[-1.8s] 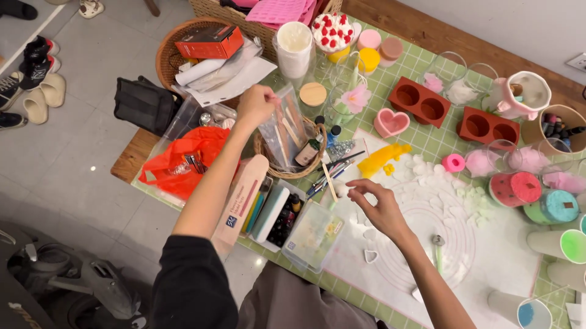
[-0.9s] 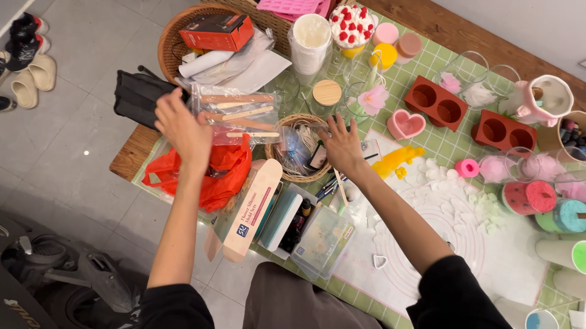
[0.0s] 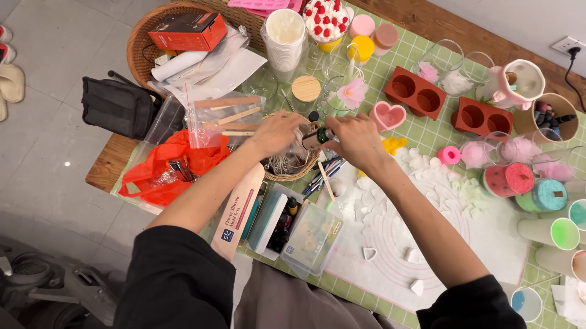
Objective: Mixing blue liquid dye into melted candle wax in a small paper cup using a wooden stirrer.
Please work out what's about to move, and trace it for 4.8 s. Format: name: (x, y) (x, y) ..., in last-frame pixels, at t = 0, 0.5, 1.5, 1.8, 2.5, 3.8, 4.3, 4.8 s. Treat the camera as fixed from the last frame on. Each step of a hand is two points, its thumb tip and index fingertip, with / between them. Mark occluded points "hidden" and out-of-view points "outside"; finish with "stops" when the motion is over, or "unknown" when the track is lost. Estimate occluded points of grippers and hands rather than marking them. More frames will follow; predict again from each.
green glass bottle with label: (316, 138) (305, 145) (309, 139) (310, 140) (311, 140) (288, 157) stops
small dark dropper bottle: hidden hidden hidden hidden hidden (301, 148) (414, 243) (479, 310)
black bottle cap: hidden hidden hidden hidden hidden (318, 152) (423, 239) (457, 297)
small crumpled clear plastic bag: (295, 143) (292, 131) (294, 125) (297, 122) (300, 122) hidden (263, 155) (263, 155)
left hand: (287, 146)/(287, 143) (277, 132)/(280, 119) (279, 166)/(280, 156) (283, 152)/(290, 152) (281, 155)/(279, 153) (298, 162)/(293, 146) (414, 238)/(410, 231) (470, 303)/(472, 300)
right hand: (322, 150)/(331, 127) (309, 157)/(311, 136) (308, 150)/(316, 132) (309, 149)/(315, 132) (308, 151)/(316, 133) (334, 157)/(328, 144) (422, 250)/(429, 237) outside/(501, 323)

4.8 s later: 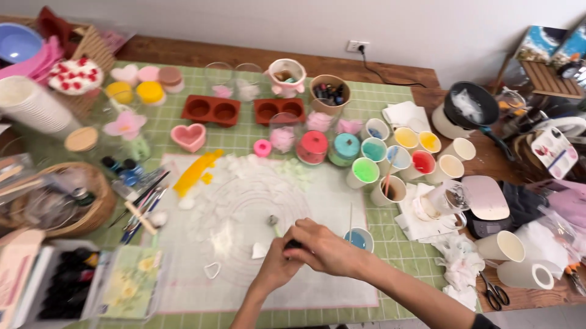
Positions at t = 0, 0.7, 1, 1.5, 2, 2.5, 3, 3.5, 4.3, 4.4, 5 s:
small dark dropper bottle: (292, 246) (340, 289) (350, 322) (358, 313) (360, 325) (364, 308) (357, 293) (356, 257) hidden hidden hidden
black bottle cap: (264, 243) (350, 293) (358, 326) (370, 320) outside (376, 311) (386, 287) (395, 268) stops
left hand: (302, 249)/(303, 245) (353, 291)/(344, 293) outside/(350, 327) (370, 312)/(361, 307) outside/(363, 327) (368, 304)/(362, 300) (373, 310)/(354, 304) (358, 266)/(350, 251) (375, 243)/(372, 245) stops
right hand: (289, 253)/(290, 243) (352, 299)/(346, 289) outside/(351, 325) outside/(373, 315) outside (373, 320)/(376, 310) (385, 296)/(382, 283) (397, 275)/(394, 262) stops

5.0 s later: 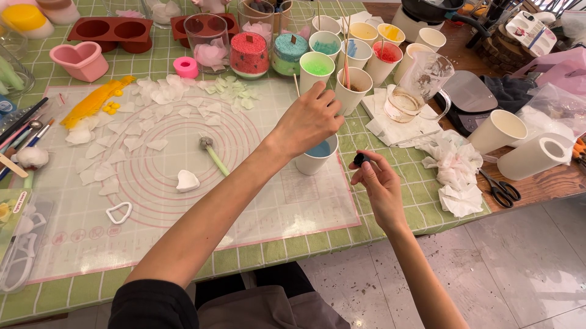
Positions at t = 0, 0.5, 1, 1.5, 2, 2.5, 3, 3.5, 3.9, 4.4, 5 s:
small dark dropper bottle: hidden hidden (325, 128) (320, 117) (329, 110) (322, 114) stops
left hand: (327, 121)/(323, 124) (327, 120)/(324, 123) (320, 118)/(320, 119) (334, 120)/(320, 112) (345, 112)/(332, 106) (335, 104)/(323, 109) (334, 106)/(323, 107) stops

